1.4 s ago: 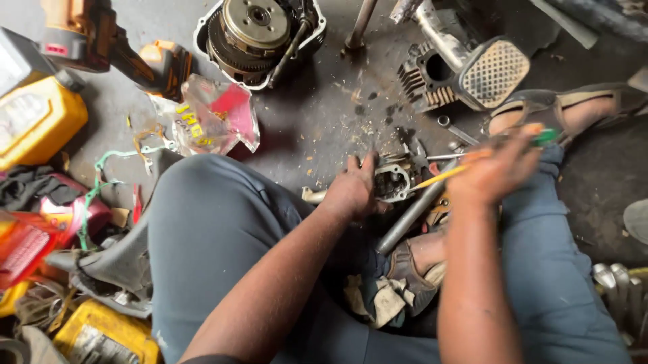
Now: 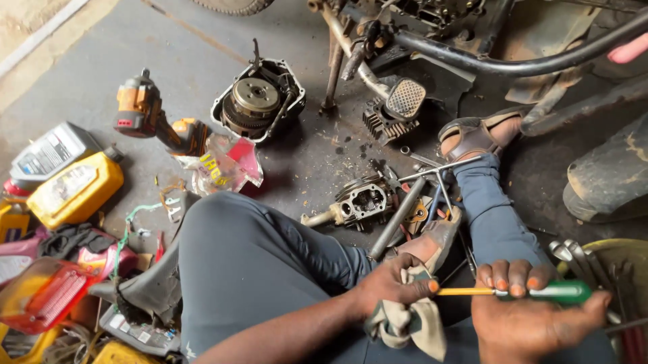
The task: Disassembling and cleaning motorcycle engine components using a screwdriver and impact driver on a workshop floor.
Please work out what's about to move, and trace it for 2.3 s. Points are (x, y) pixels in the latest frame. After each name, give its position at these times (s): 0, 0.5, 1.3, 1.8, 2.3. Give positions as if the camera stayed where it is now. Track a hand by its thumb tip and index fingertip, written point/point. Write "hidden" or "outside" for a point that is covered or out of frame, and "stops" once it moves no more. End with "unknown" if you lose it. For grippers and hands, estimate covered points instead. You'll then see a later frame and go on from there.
yellow screwdriver with green handle: (501, 291) (438, 329) (400, 251) (398, 245) (398, 245)
left hand: (430, 280)/(420, 270) (348, 208)/(342, 207) (385, 208)/(340, 181) (372, 202)/(347, 175) (378, 202)/(350, 177)
right hand: (603, 306)/(531, 303) (444, 349)/(438, 327) (400, 267)/(402, 237) (399, 263)/(398, 234) (398, 259)/(398, 231)

